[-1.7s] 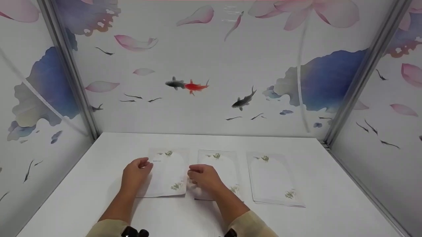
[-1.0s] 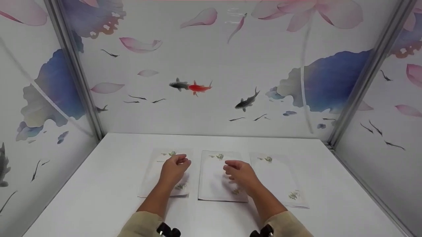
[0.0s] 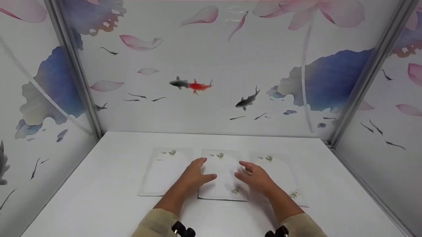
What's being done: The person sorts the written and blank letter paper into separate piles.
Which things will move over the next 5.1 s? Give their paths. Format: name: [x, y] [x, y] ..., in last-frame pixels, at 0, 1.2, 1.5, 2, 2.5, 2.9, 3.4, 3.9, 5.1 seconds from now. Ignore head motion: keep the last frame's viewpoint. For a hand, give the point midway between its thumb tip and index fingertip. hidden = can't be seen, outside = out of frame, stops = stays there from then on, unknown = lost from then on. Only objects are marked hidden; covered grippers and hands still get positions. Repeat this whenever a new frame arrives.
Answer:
white letter paper with green floral corners: [222, 174] [222, 174] [222, 172] [222, 172] [222, 173] [223, 171] [223, 170] [227, 167] [275, 173]
left hand: [215, 167] [218, 181] [218, 180] [217, 178] [216, 177] [208, 166] [206, 165] [210, 162] [255, 172]

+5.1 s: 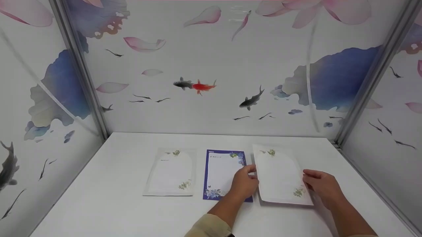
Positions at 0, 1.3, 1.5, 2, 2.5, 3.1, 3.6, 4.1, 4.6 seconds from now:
left hand: [260, 173] [253, 166] [242, 161] [209, 157] [211, 161] [218, 176] [218, 182] unknown
right hand: [305, 174] [290, 162] [277, 160] [251, 156] [246, 161] [241, 177] [242, 184] unknown

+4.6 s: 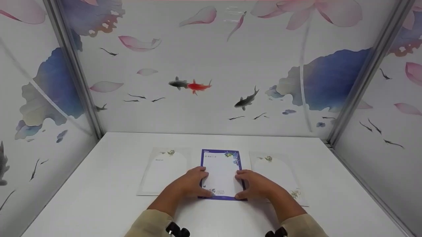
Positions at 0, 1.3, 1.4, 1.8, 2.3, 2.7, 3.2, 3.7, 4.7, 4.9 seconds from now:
blue-bordered letter paper with writing: [222, 173] [222, 172] [222, 172] [221, 171] [222, 172] [223, 174] [223, 174] [214, 166] [171, 171] [170, 173]
left hand: [214, 184] [214, 180] [214, 180] [213, 175] [207, 170] [207, 173] [207, 172] [197, 164] [155, 169] [152, 171]
right hand: [237, 186] [238, 181] [238, 182] [239, 178] [246, 173] [246, 176] [246, 175] [238, 168] [197, 172] [193, 174]

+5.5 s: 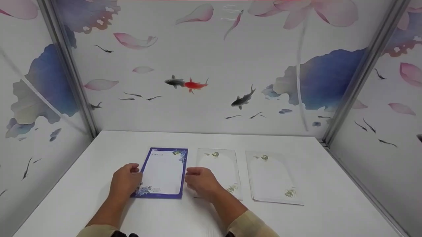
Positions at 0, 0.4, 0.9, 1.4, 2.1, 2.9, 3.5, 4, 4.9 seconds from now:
left hand: [143, 169] [156, 162] [186, 160] [208, 159] [211, 173] [213, 185] [214, 184] [214, 183] [208, 177]
right hand: [189, 173] [197, 167] [219, 164] [237, 164] [232, 176] [232, 187] [232, 187] [232, 186] [234, 180]

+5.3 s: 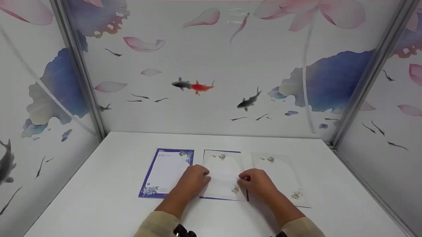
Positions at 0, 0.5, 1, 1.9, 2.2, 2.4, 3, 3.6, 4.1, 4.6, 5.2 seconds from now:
white letter paper with green floral corners: [224, 174] [224, 176] [225, 175] [242, 171] [258, 173] [269, 174] [281, 179] stops
left hand: [214, 175] [208, 169] [209, 171] [225, 165] [241, 167] [250, 171] [262, 177] [262, 176] [251, 167] [222, 159] [207, 160]
right hand: [241, 180] [247, 175] [248, 176] [264, 169] [281, 171] [292, 175] [303, 177] [303, 174] [282, 169] [259, 162] [240, 163]

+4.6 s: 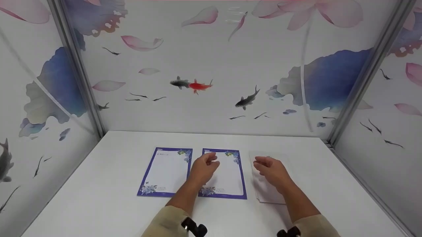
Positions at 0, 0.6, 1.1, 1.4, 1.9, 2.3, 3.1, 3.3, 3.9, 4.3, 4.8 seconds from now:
blank blue-bordered letter paper: [222, 172] [222, 172] [222, 172] [222, 172] [222, 172] [222, 172] [220, 170] [221, 170] [222, 169] [221, 169] [223, 164]
left hand: [221, 157] [206, 159] [215, 175] [215, 180] [215, 180] [216, 181] [215, 175] [215, 173] [211, 168] [208, 169] [210, 165]
right hand: [257, 161] [238, 161] [236, 175] [237, 182] [236, 183] unknown

